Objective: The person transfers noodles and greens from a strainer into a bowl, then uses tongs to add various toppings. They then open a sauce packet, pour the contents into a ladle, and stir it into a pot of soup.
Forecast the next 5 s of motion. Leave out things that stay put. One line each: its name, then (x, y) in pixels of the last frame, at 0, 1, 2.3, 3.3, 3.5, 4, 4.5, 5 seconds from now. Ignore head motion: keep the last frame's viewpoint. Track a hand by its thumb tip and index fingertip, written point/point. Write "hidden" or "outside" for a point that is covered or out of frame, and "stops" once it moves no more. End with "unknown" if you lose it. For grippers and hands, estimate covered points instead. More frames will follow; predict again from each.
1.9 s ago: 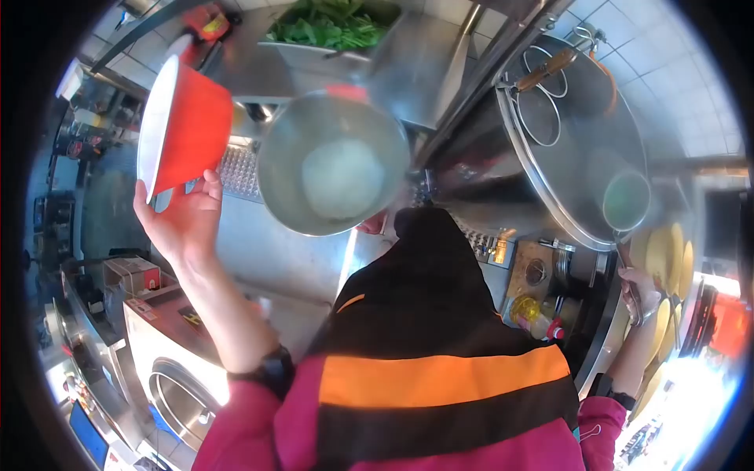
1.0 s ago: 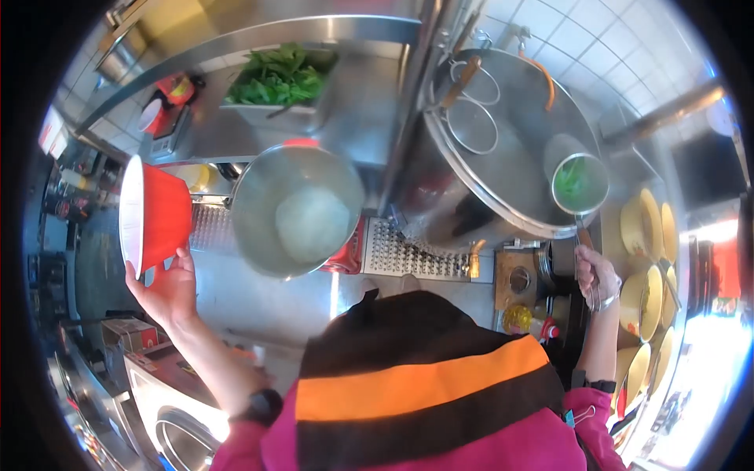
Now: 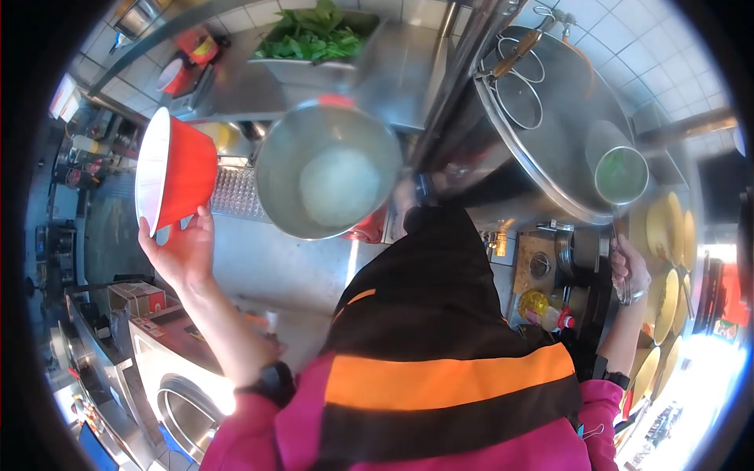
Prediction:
red bowl with white inside: (174, 171) (544, 125) (586, 88) (569, 98) (573, 102) (579, 106) (589, 125) (583, 124)
mesh noodle strainer with wooden handle: (619, 172) (625, 164) (622, 164) (617, 161) (617, 161) (635, 151) (653, 142) (650, 139)
white noodles and greens: (615, 173) (624, 166) (618, 165) (610, 173) (611, 173) (631, 160) (651, 146) (649, 147)
left hand: (146, 218)/(174, 196) (506, 115)/(496, 104) (579, 83)/(555, 79) (552, 97)/(534, 94) (560, 101)/(540, 98) (566, 104)/(545, 99) (582, 126)/(555, 111) (578, 129)/(544, 111)
right hand: (625, 236)/(619, 244) (624, 215)/(619, 225) (604, 228)/(597, 237) (606, 230)/(601, 236) (606, 231)/(603, 235) unknown

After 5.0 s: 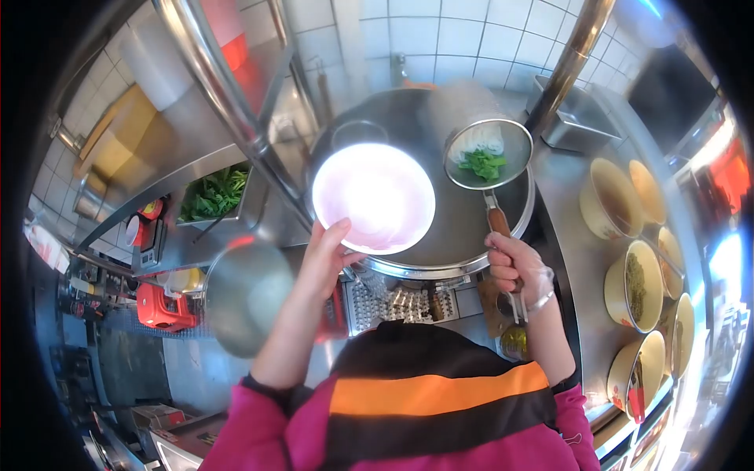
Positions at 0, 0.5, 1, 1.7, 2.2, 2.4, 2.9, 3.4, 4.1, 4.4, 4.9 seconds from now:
red bowl with white inside: (373, 199) (406, 200) (455, 187) (443, 178) (312, 243) (225, 271) (207, 300) (228, 299) (580, 263) (596, 253) (604, 238)
mesh noodle strainer with wooden handle: (484, 146) (477, 124) (469, 96) (508, 59) (479, 113) (450, 194) (389, 213) (410, 222) stops
white noodles and greens: (481, 158) (475, 133) (457, 177) (447, 189) (324, 246) (236, 278) (217, 300) (230, 303) (580, 269) (595, 257) (602, 242)
left hand: (345, 221)/(341, 208) (386, 214)/(373, 208) (435, 169)/(434, 178) (415, 188)/(414, 187) (259, 275)/(280, 249) (179, 293)/(200, 275) (166, 326)/(182, 311) (184, 293)/(215, 276) (565, 263)/(555, 255) (587, 253)/(578, 252) (594, 237)/(588, 239)
right hand: (496, 237)/(496, 246) (488, 229)/(491, 234) (502, 224)/(510, 223) (534, 214)/(539, 214) (489, 209)/(484, 221) (437, 216)/(432, 223) (372, 220)/(353, 211) (398, 236)/(378, 258) (658, 252)/(658, 256) (659, 251)/(658, 254) (671, 267)/(669, 269)

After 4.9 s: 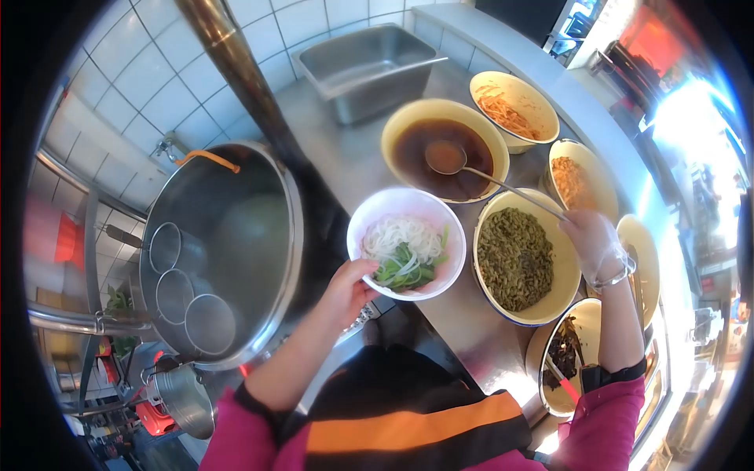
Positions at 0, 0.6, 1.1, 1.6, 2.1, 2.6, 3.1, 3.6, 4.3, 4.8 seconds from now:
red bowl with white inside: (406, 244) (408, 231) (402, 240) (393, 284) (432, 312) (508, 323) (543, 365) (533, 358) (530, 351) (531, 347)
long metal ladle: (492, 180) (493, 203) (506, 152) (512, 169) (535, 168) stops
red-handled tongs: (565, 379) (565, 379) (565, 379) (565, 379) (565, 379) (595, 358) (577, 377) (589, 373) (584, 369) (549, 376)
white noodles and greens: (404, 251) (409, 244) (401, 247) (393, 286) (433, 315) (501, 331) (534, 364) (529, 353) (533, 342) (524, 350)
left hand: (373, 261)/(384, 254) (376, 246)/(387, 244) (372, 261)/(379, 244) (355, 298)/(369, 277) (380, 309)/(399, 292) (466, 316)/(477, 305) (530, 354)/(534, 334) (517, 337)/(519, 332) (508, 328)/(513, 326) (507, 331)/(512, 323)
right hand: (567, 225)/(568, 224) (596, 264)/(595, 244) (597, 217)/(597, 204) (552, 183)/(550, 181) (596, 313)/(605, 301) (590, 389)/(611, 365) (601, 394)/(606, 361) (606, 398)/(620, 366) (593, 391)/(603, 363) (575, 397)/(580, 371)

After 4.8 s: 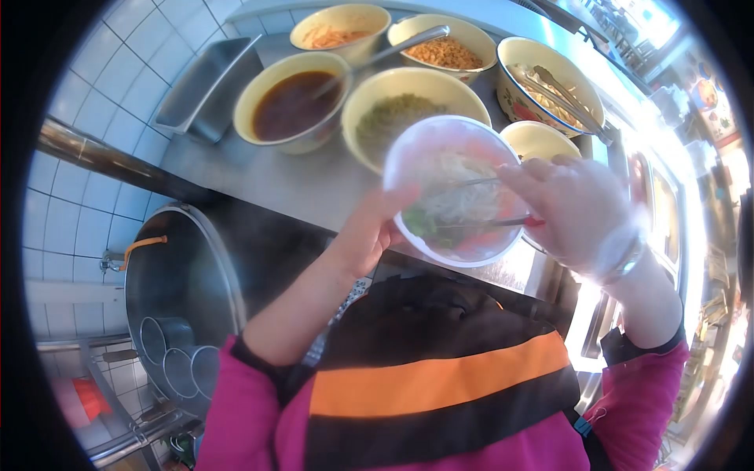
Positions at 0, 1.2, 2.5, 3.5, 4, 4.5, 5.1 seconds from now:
red bowl with white inside: (455, 191) (413, 181) (468, 181) (435, 175) (323, 220) (316, 219) (334, 198)
red-handled tongs: (489, 203) (586, 182) (633, 152) (490, 65) (434, 86) (396, 96) (400, 102)
white noodles and greens: (450, 198) (414, 193) (463, 194) (434, 198) (329, 233) (324, 234) (337, 215)
left hand: (407, 188)/(422, 183) (360, 185)/(380, 179) (421, 180)/(429, 176) (391, 188)/(408, 188) (278, 258)/(291, 236) (271, 259)/(288, 235) (282, 230)/(302, 211)
right hand: (543, 208)/(519, 174) (598, 204)/(595, 198) (625, 190)/(619, 169) (589, 162)/(567, 101) (474, 127)/(476, 102) (443, 123)/(446, 111) (472, 131)/(470, 113)

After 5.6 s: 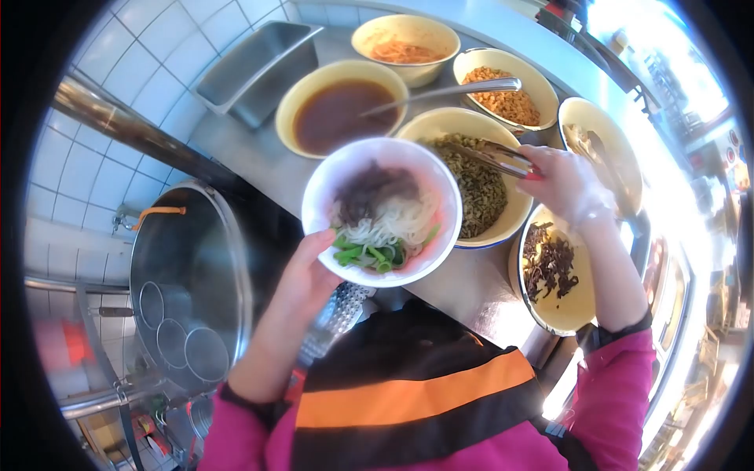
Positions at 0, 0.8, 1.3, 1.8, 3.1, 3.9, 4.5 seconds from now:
red bowl with white inside: (382, 212) (415, 181) (399, 192) (404, 185) (422, 148) (362, 154) (313, 197)
red-handled tongs: (495, 158) (579, 99) (505, 81) (496, 80) (482, 145) (443, 16) (395, 47)
white noodles and greens: (383, 232) (406, 208) (389, 217) (395, 211) (417, 183) (356, 188) (308, 230)
left hand: (328, 233)/(347, 214) (366, 195)/(380, 189) (352, 209)/(367, 196) (356, 204)/(368, 193) (382, 159)/(397, 162) (321, 176)/(338, 165) (268, 225)/(286, 216)
right hand: (529, 184)/(528, 155) (612, 147)/(618, 114) (526, 94)/(535, 89) (523, 96)/(522, 93) (535, 160)/(501, 110) (468, 28)/(468, 16) (411, 55)/(419, 49)

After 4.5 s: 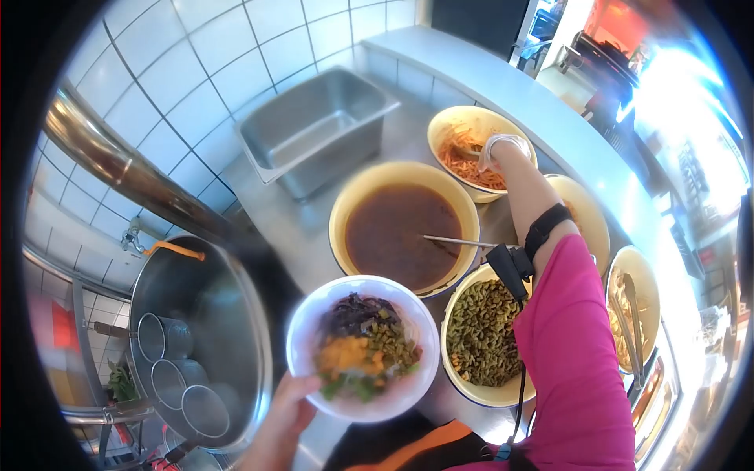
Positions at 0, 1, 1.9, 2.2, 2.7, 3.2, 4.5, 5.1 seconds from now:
red bowl with white inside: (363, 347) (435, 238) (504, 408) (512, 404) (509, 397) (507, 397) (545, 400) (553, 393)
red-handled tongs: (469, 150) (530, 138) (620, 414) (562, 414) (565, 423) stops
plain steel tongs: (628, 320) (628, 320) (628, 320) (628, 320) (635, 320) (633, 307) (653, 335) (587, 401)
white noodles and greens: (353, 383) (433, 269) (468, 431) (477, 427) (481, 426) (480, 428) (514, 428) (532, 420)
left hand: (316, 382)/(326, 348) (396, 245)/(403, 242) (462, 413)/(477, 394) (473, 415)/(481, 389) (478, 422)/(487, 389) (477, 419)/(483, 388) (514, 416)/(516, 388) (528, 413)/(523, 389)
right hand: (487, 172)/(496, 164) (575, 189)/(563, 153) outside/(639, 436) (564, 445)/(583, 418) (633, 356)/(643, 346) (635, 342)/(642, 327) (650, 378)/(654, 356) (583, 457)/(609, 423)

